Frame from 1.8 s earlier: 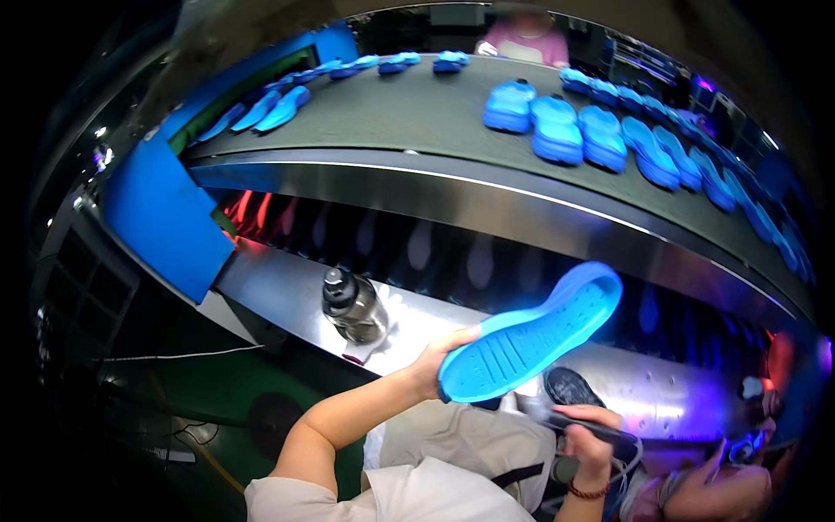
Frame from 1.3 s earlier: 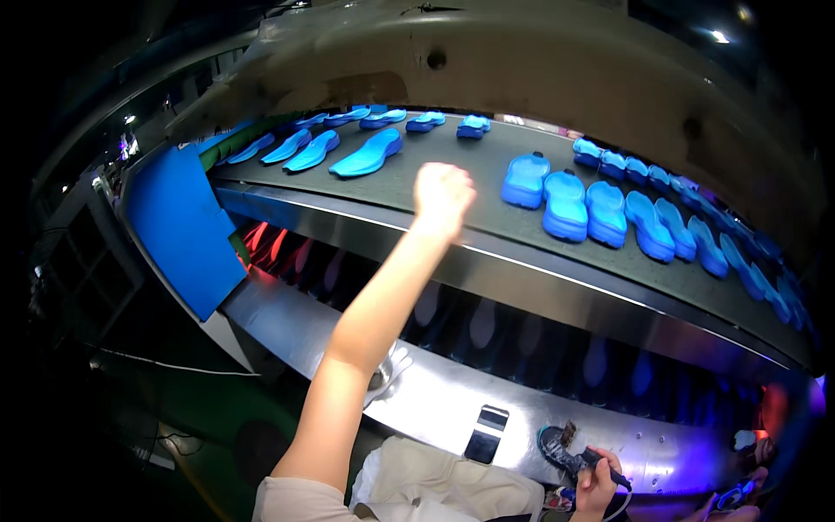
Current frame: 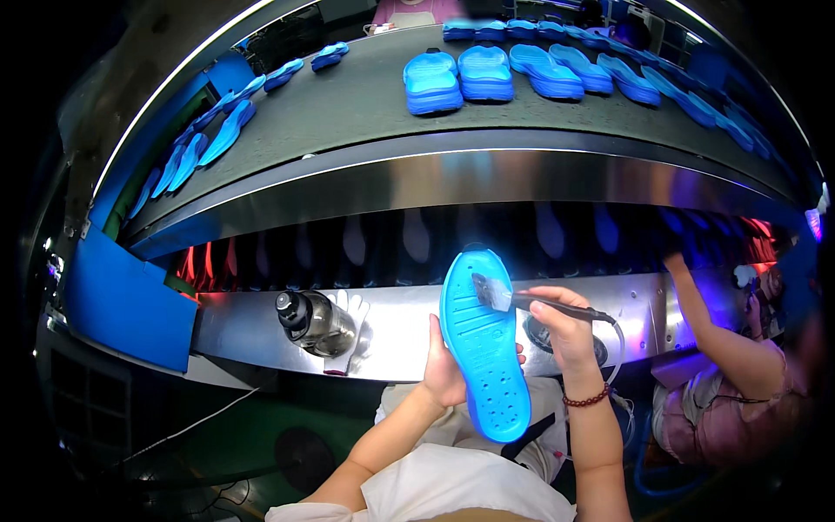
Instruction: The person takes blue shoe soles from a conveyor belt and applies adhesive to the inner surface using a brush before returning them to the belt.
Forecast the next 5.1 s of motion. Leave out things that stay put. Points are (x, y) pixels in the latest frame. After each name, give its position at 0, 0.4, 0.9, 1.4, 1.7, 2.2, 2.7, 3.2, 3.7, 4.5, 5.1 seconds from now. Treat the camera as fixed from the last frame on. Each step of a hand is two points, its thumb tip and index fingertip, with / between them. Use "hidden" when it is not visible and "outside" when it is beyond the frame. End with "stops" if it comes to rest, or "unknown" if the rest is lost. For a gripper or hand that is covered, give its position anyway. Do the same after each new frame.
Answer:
black-handled glue brush: (541, 303) (526, 408) (558, 350) (557, 396) (566, 384) (544, 362) (573, 415) (585, 393) (558, 360) (549, 377) (543, 381)
blue shoe sole: (484, 346) (453, 321) (486, 337) (444, 294) (433, 273) (506, 247) (534, 344) (501, 353) (462, 315) (446, 303) (480, 252)
left hand: (427, 314)/(508, 316) (396, 300)/(472, 297) (426, 303)/(500, 299) (370, 295)/(473, 268) (346, 276)/(461, 247) (433, 299)/(495, 281) (496, 338)/(516, 341) (466, 329)/(494, 339) (411, 282)/(488, 282) (380, 274)/(466, 260) (420, 295)/(483, 276)
right hand: (534, 307)/(529, 292) (510, 411)/(502, 399) (539, 362)/(531, 344) (533, 400)/(526, 384) (548, 401)/(546, 383) (538, 379)/(534, 357) (557, 429)/(543, 419) (574, 406)/(562, 394) (546, 367)/(542, 348) (536, 387)/(531, 371) (536, 392)/(533, 375)

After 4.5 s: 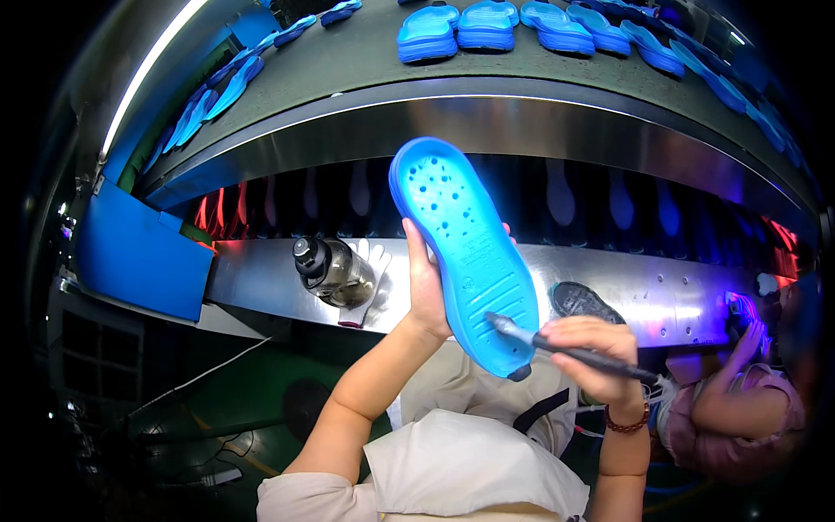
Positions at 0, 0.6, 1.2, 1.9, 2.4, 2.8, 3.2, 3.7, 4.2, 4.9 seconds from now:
black-handled glue brush: (569, 348) (562, 352) (557, 379) (613, 352) (609, 294) (559, 354) (629, 312) (640, 330) (634, 317) (644, 334)
blue shoe sole: (467, 258) (507, 206) (527, 202) (542, 315) (541, 282) (517, 275) (275, 62) (263, 68) stops
blue shoe sole: (428, 34) (428, 34) (428, 34) (428, 34) (428, 34) (428, 34) (428, 34) outside outside (495, 275)
blue shoe sole: (488, 26) (488, 26) (488, 26) (488, 26) (488, 26) (488, 26) (488, 26) (488, 26) (656, 28) (630, 35)
blue shoe sole: (557, 29) (557, 29) (557, 29) (557, 29) (557, 29) (557, 29) (557, 29) (557, 29) (697, 48) (672, 50)
left hand: (399, 222)/(492, 214) (440, 246)/(509, 232) (449, 213)/(521, 211) (521, 275)/(535, 303) (496, 263)/(530, 271) (467, 270)/(498, 270) (223, 126)/(260, 80) (425, 47)/(447, 31) (579, 38)/(577, 30) (448, 271)/(525, 269)
right hand: (554, 358)/(551, 339) (554, 363)/(553, 344) (534, 389)/(531, 368) (594, 363)/(585, 347) (595, 295)/(587, 282) (541, 354)/(535, 337) (641, 311)/(630, 298) (656, 332)/(649, 322) (644, 319)/(637, 306) (652, 344)/(651, 321)

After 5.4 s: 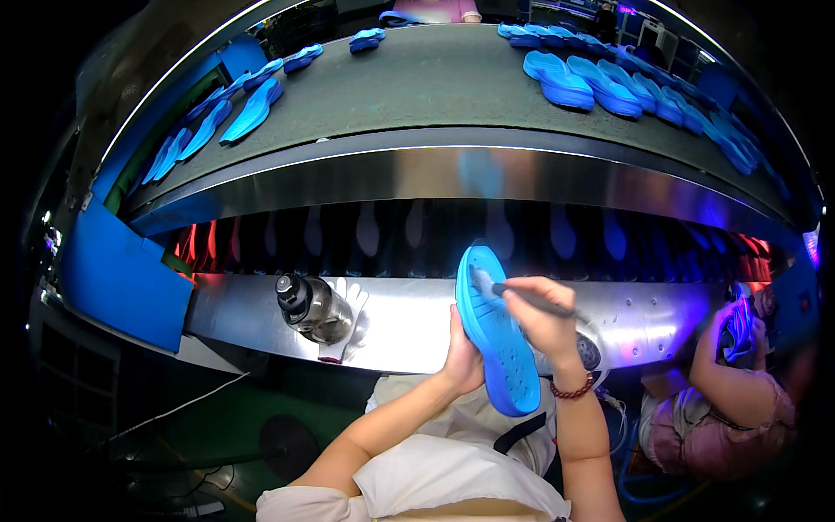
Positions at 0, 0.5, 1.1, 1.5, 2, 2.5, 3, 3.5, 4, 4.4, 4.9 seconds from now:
black-handled glue brush: (522, 295) (555, 318) (555, 354) (555, 399) (556, 362) (549, 404) (571, 384) (581, 403) (539, 420) (559, 393) (560, 354)
blue shoe sole: (496, 331) (492, 337) (475, 303) (444, 278) (478, 257) (551, 333) (517, 353) (471, 321) (465, 316) (458, 311) (482, 245)
left hand: (448, 304)/(503, 300) (440, 302)/(517, 310) (403, 294)/(504, 283) (362, 284)/(473, 255) (411, 272)/(498, 261) (498, 321)/(529, 323) (482, 331)/(507, 345) (390, 272)/(454, 286) (403, 284)/(471, 275) (386, 274)/(476, 262) (425, 287)/(497, 269)
right hand: (508, 296)/(507, 286) (542, 323)/(538, 306) (541, 362)/(538, 345) (534, 410)/(532, 393) (559, 372)/(553, 352) (537, 414)/(526, 402) (562, 393)/(551, 384) (563, 415)/(564, 394) (527, 413)/(523, 401) (543, 406)/(543, 386) (566, 361)/(557, 342)

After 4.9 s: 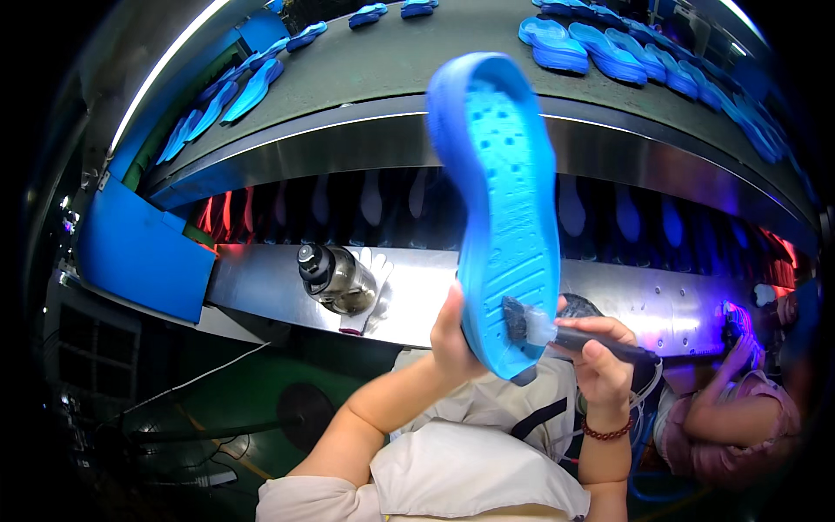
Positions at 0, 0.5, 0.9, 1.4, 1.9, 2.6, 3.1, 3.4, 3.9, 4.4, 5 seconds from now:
black-handled glue brush: (577, 339) (589, 355) (551, 418) (581, 389) (569, 335) (618, 322) (614, 335) (639, 348) (621, 337) (560, 305) (584, 360)
blue shoe sole: (500, 217) (514, 208) (534, 222) (537, 329) (531, 292) (304, 64) (280, 72) stops
blue shoe sole: (555, 46) (555, 46) (555, 46) (555, 46) (555, 46) (555, 46) (531, 4) (546, 11) (497, 309) (536, 311) (538, 306)
left hand: (436, 259)/(516, 242) (439, 237)/(519, 228) (468, 219)/(532, 227) (528, 305)/(527, 320) (493, 273)/(526, 287) (257, 104)/(301, 67) (538, 64)/(526, 33) (511, 80)/(488, 72) (475, 291)/(513, 301) (485, 284)/(540, 285) (477, 271)/(544, 274)
right hand: (583, 347)/(575, 326) (573, 369)/(577, 343) (525, 427)/(517, 411) (565, 386)/(548, 385) (560, 347)/(547, 327) (636, 323)/(623, 308) (605, 341)/(608, 320) (630, 345)/(630, 329) (620, 345)/(615, 324) (546, 301)/(549, 283) (566, 372)/(560, 352)

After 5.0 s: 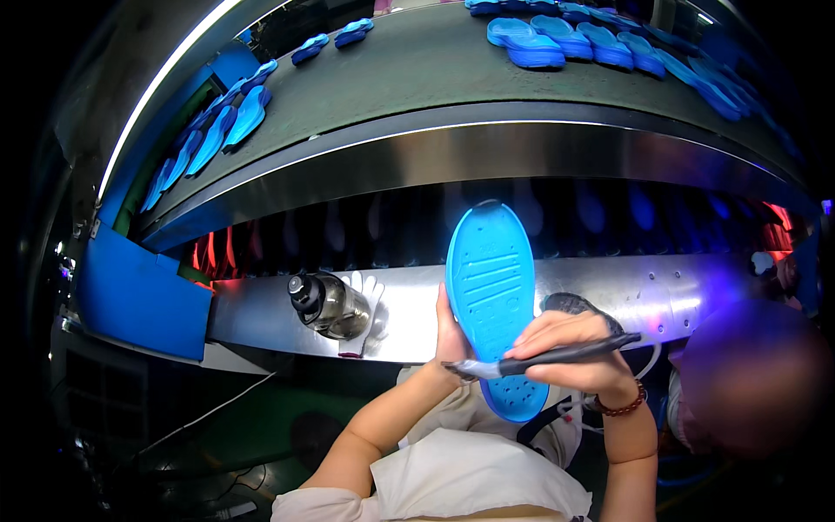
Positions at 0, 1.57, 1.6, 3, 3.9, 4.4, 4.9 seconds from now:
black-handled glue brush: (545, 358) (562, 369) (568, 371) (568, 315) (580, 375) (568, 349) (583, 332)
blue shoe sole: (496, 311) (536, 247) (542, 256) (500, 311) (468, 265) (515, 221) (527, 200)
left hand: (438, 284)/(507, 278) (463, 283)/(512, 272) (467, 283)/(516, 275) (445, 267)/(515, 268) (392, 235)/(484, 219) (453, 262)/(506, 246) (456, 239)/(514, 224)
right hand: (529, 371)/(518, 352) (550, 381)/(539, 359) (557, 384)/(545, 363) (551, 325)/(547, 307) (564, 393)/(556, 377) (556, 363)/(557, 339) (572, 345)/(569, 321)

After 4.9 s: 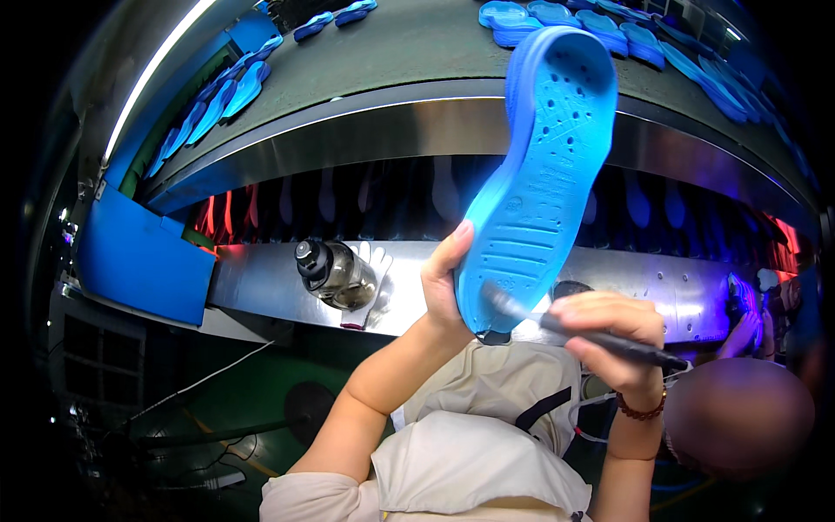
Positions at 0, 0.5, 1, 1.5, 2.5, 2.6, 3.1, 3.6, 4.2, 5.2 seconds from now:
black-handled glue brush: (582, 333) (575, 351) (604, 340) (631, 267) (632, 307) (625, 308) (633, 302) (581, 258) (588, 292) (597, 362)
blue shoe sole: (538, 185) (569, 279) (537, 312) (543, 282) (286, 66) stops
blue shoe sole: (510, 22) (510, 22) (510, 22) (510, 22) (510, 22) (482, 16) (446, 124) (529, 304) (529, 307) (477, 229)
left hand: (457, 220)/(521, 209) (529, 250)/(555, 270) (518, 280)/(535, 299) (501, 264)/(532, 270) (514, 31)/(481, 0) (509, 48)/(485, 38) (374, 214)/(413, 181) (477, 267)/(545, 270) (474, 264)/(548, 273) (383, 229)/(498, 194)
right hand: (570, 345)/(569, 320) (559, 365)/(549, 349) (593, 351)/(581, 336) (622, 260)/(614, 253) (629, 310)/(630, 292) (623, 309)/(626, 293) (635, 305)/(633, 290) (564, 258)/(562, 244) (568, 304)/(565, 283) (581, 365)/(576, 349)

